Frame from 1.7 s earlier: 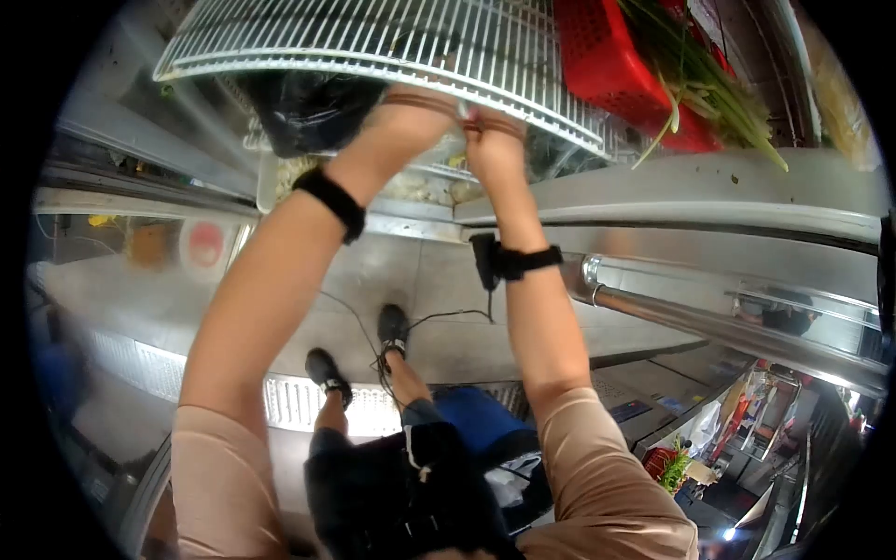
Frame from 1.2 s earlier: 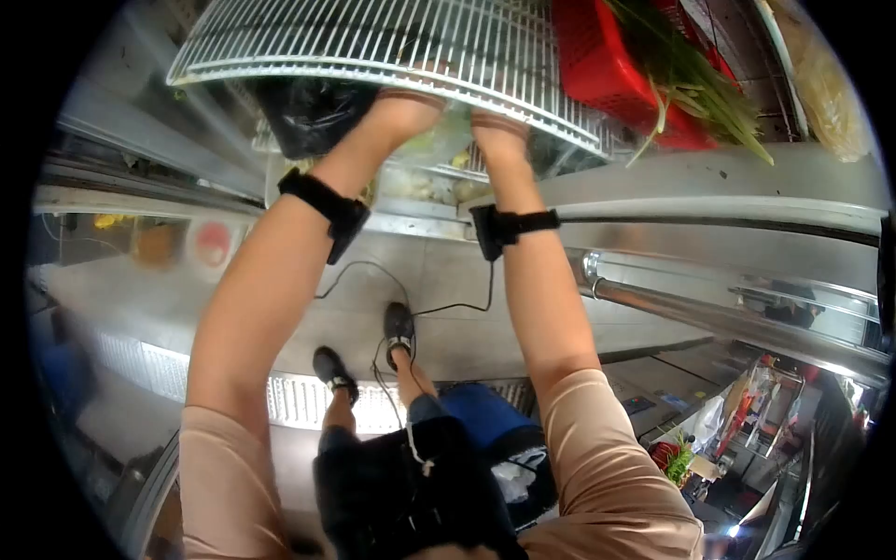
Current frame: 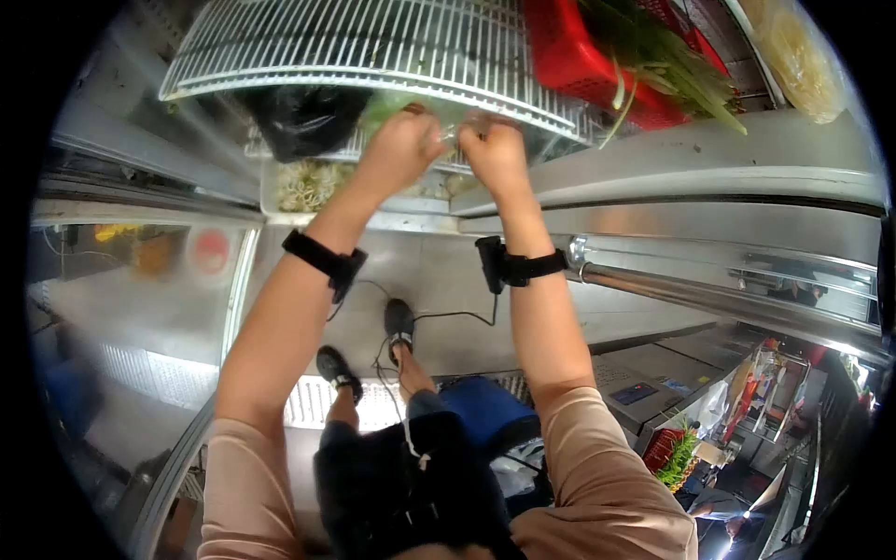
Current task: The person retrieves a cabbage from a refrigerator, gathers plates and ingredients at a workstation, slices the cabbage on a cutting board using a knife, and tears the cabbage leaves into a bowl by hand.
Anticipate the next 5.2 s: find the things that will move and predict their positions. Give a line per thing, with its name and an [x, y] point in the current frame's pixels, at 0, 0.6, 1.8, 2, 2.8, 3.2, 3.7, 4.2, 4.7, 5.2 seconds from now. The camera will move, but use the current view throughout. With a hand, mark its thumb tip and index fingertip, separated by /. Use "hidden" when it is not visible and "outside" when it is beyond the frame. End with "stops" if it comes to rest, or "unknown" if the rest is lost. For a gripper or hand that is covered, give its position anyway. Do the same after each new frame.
clear plastic bag: [441, 123] [419, 120] [408, 123] [411, 128] [417, 120] [414, 116] [412, 134] [427, 133] [451, 125] [412, 132]
left hand: [438, 146]/[435, 130] [387, 168]/[389, 164] [380, 211]/[391, 185] [387, 199]/[386, 184] [394, 124]/[377, 126] [391, 107]/[396, 101] [412, 124]/[410, 113] [336, 89]/[334, 83] [396, 133]/[396, 134] [347, 110]/[338, 106]
right hand: [464, 127]/[475, 110] [408, 159]/[421, 145] [424, 144]/[430, 151] [425, 160]/[441, 163] [404, 147]/[429, 141] [399, 129]/[422, 129] [429, 106]/[433, 89] [480, 159]/[488, 152] [422, 137]/[411, 128] [467, 65]/[466, 64]

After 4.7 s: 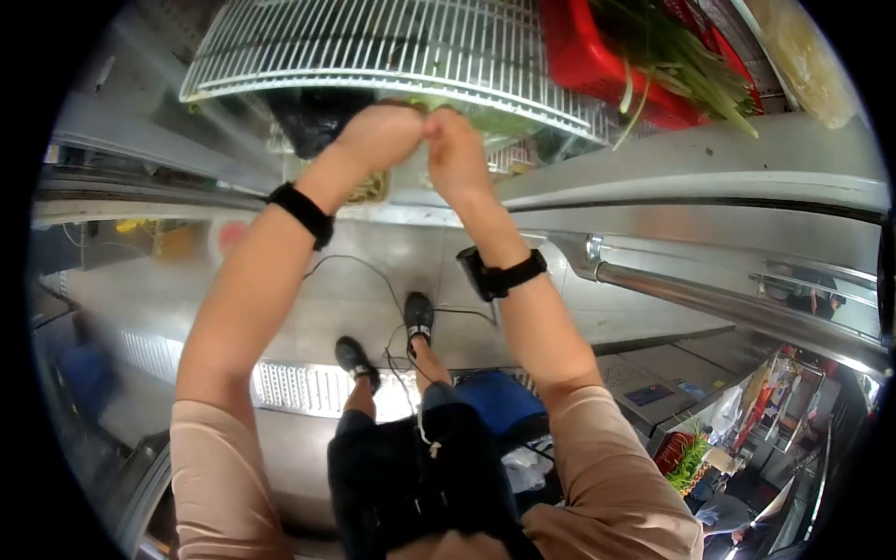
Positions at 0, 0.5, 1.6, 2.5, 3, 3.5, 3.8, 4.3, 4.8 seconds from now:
green cabbage: [424, 108] [424, 108] [461, 58] [580, 530] [739, 462] [800, 386] [800, 362] [802, 366] [797, 352]
clear plastic bag: [469, 123] [432, 129] [450, 107] [450, 107] hidden hidden hidden hidden hidden
glass refrigerator door: [133, 308] [133, 308] [120, 309] [87, 415] [656, 382] hidden hidden hidden hidden
left hand: [415, 131]/[415, 132] [367, 108]/[358, 104] [149, 511]/[148, 498] outside [533, 480]/[533, 477] [711, 317]/[704, 320] [736, 288]/[731, 290] [752, 258]/[748, 257] [808, 349]/[801, 349]
right hand: [440, 136]/[429, 127] [484, 64]/[484, 62] [452, 70]/[479, 63] [639, 553]/[616, 531] [743, 488]/[747, 467] [797, 419]/[799, 396] [807, 385]/[797, 376] [807, 379]/[801, 379] [805, 363]/[799, 363]

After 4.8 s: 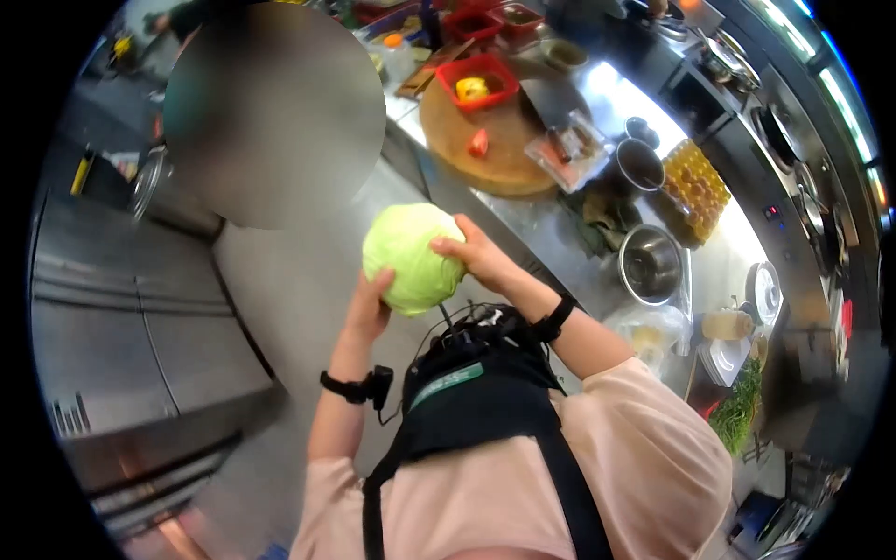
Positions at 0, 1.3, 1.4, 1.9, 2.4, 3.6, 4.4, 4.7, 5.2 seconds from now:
green cabbage: [413, 258] [388, 94] [390, 85] [460, 90] stops
red basket of vegetables: [476, 83] [476, 79] [475, 76] [473, 218] [499, 367] [477, 349] [561, 318] [577, 304] hidden
cut tomato piece: [479, 143] [460, 75] [459, 72] [457, 209] [480, 342] [482, 337] hidden hidden hidden
stainless steel cabinet door: hidden hidden hidden [556, 312] [556, 312] [556, 312] [559, 400] [551, 401] [554, 351]
left hand: [385, 267]/[384, 244] [374, 69]/[386, 79] [375, 64]/[387, 74] [449, 71]/[455, 77] [523, 280]/[529, 272] [475, 336]/[478, 339] [546, 312]/[550, 311] [558, 307]/[561, 303] [465, 311]/[472, 310]
right hand: [434, 240]/[437, 229] [479, 98]/[490, 104] [479, 95]/[491, 100] [463, 263]/[482, 253] [492, 398]/[503, 395] [484, 426]/[498, 424] [504, 430]/[508, 424] [500, 435]/[498, 430] [489, 368]/[508, 361]

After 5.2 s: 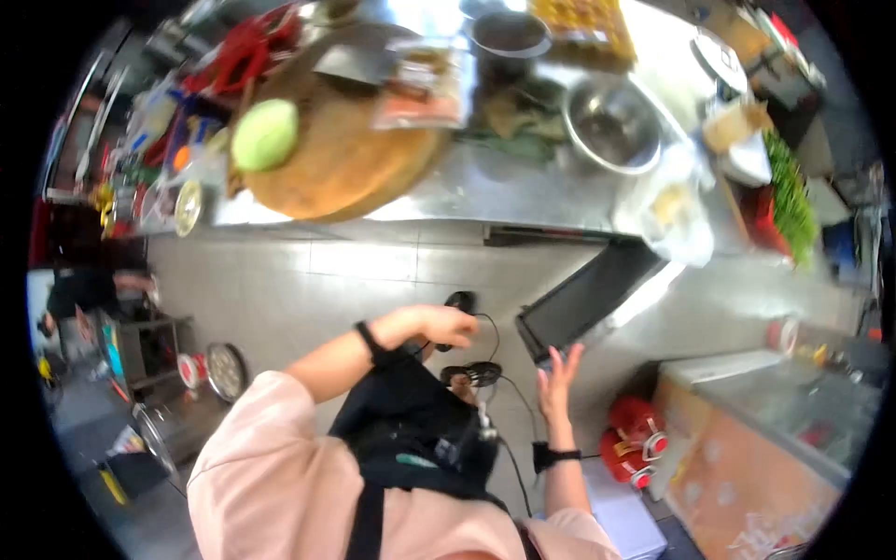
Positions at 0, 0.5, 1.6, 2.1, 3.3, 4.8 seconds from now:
green cabbage: [265, 134] [253, 135] [274, 116] [270, 117] [295, 107] hidden
cleaver: [357, 66] [354, 62] [284, 106] [284, 113] [363, 71] hidden
clear food packet: [424, 84] [390, 65] [324, 54] [324, 54] hidden hidden
left hand: [467, 346]/[473, 336] [207, 163]/[194, 144] [222, 139]/[220, 113] [218, 132]/[222, 121] [146, 362]/[146, 353] [75, 235]/[76, 232]
right hand: [541, 371]/[554, 350] [333, 119]/[326, 95] [231, 117]/[238, 111] [251, 131]/[254, 124] [308, 119]/[320, 120] [58, 248]/[57, 246]

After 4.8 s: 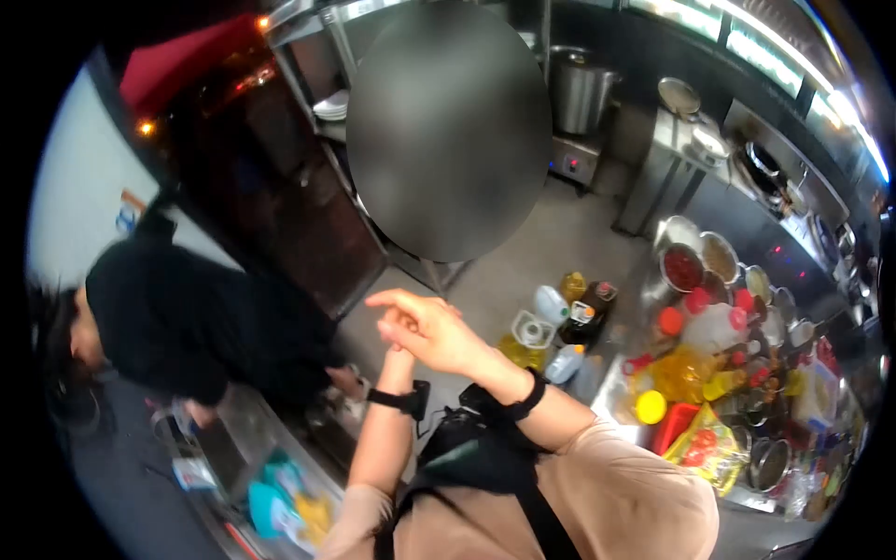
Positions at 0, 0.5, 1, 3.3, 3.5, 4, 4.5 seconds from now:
white bowl with blue pattern: hidden [513, 38] [513, 38] hidden [576, 35] [578, 193] [456, 304]
left hand: [457, 322]/[457, 310] [496, 107]/[495, 108] [535, 38]/[531, 41] unknown
right hand: [383, 329]/[370, 302] [447, 148]/[451, 140] [558, 167]/[569, 178] unknown

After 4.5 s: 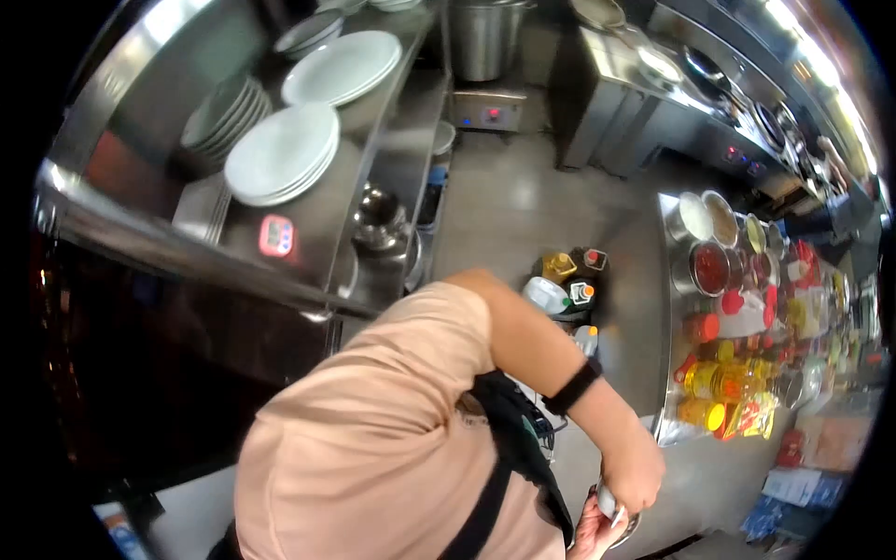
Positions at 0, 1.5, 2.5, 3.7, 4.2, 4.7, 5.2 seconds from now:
white bowl with blue pattern: [610, 507] [729, 509] [759, 536] [844, 409] [849, 357] [845, 347] [843, 350]
large white plate: [340, 67] [340, 67] [747, 318] [815, 387] [821, 306] [815, 281] [814, 275]
left hand: [617, 498]/[628, 490] [356, 196]/[340, 195] [810, 459]/[813, 436] [847, 404]/[846, 397] [849, 346]/[849, 341] [846, 315]/[843, 311] [844, 302]/[841, 298]
right hand: [591, 508]/[614, 494] [713, 547]/[726, 532] [756, 549]/[759, 541] [845, 422]/[846, 417] [855, 367]/[854, 363] [855, 347]/[854, 343] [843, 308]/[841, 298]

